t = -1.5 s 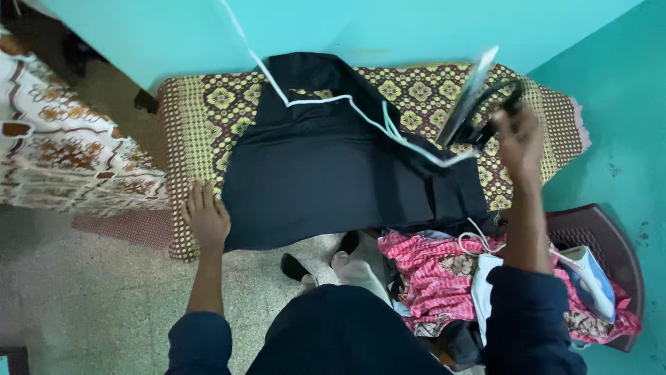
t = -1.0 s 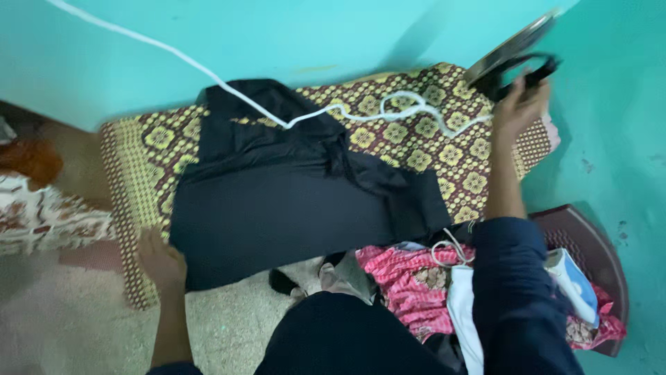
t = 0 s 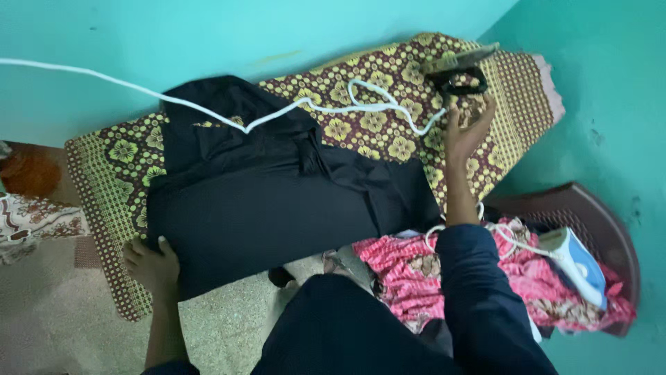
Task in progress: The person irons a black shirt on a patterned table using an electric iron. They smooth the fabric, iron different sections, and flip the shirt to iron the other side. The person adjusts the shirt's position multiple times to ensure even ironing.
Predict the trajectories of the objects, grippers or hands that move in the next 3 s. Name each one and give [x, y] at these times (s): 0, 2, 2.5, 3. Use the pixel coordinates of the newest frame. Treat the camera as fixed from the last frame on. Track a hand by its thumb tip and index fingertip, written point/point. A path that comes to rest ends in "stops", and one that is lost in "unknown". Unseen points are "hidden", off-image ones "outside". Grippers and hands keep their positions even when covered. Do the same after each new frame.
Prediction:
black shirt: [276, 203] hidden outside outside

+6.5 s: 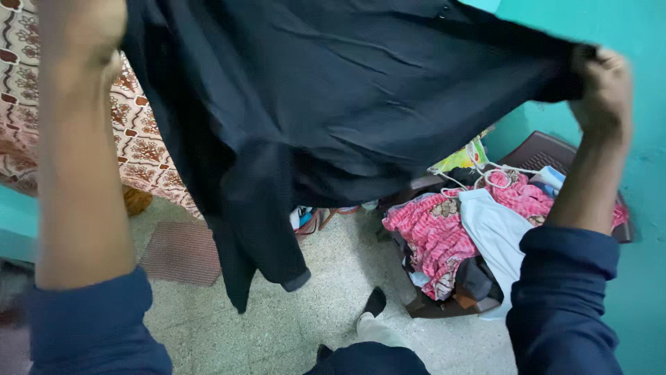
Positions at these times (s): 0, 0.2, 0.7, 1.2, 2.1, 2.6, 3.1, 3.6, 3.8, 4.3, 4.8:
black shirt: [323, 109] [350, 125] [378, 185] [372, 201] [345, 230] [357, 264] [355, 234] [381, 217] [380, 199] [347, 199] [343, 191]
right hand: [575, 59]/[570, 64] [604, 41]/[594, 41] [516, 136]/[513, 135] [496, 140]/[494, 141] [399, 212]/[401, 212] [475, 212]/[467, 209] [514, 169]/[514, 170] [479, 159]/[483, 170] [468, 138]/[467, 146] [412, 139]/[417, 141] [402, 129]/[407, 125]

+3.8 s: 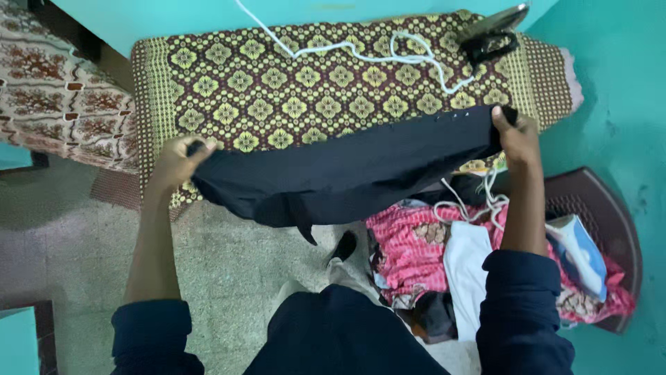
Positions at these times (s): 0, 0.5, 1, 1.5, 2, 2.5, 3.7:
black shirt: [349, 172] [315, 148] [311, 138] [316, 135] [313, 132] stops
left hand: [210, 147]/[210, 148] [213, 115]/[208, 116] [207, 98]/[201, 104] [211, 99]/[199, 105] [204, 117]/[204, 110] [204, 149]/[183, 158] [230, 168]/[212, 162]
right hand: [492, 109]/[486, 118] [422, 76]/[429, 79] [412, 59]/[421, 54] [417, 79]/[421, 72] [424, 134]/[430, 133] [423, 137]/[428, 139] [423, 134]/[436, 126]

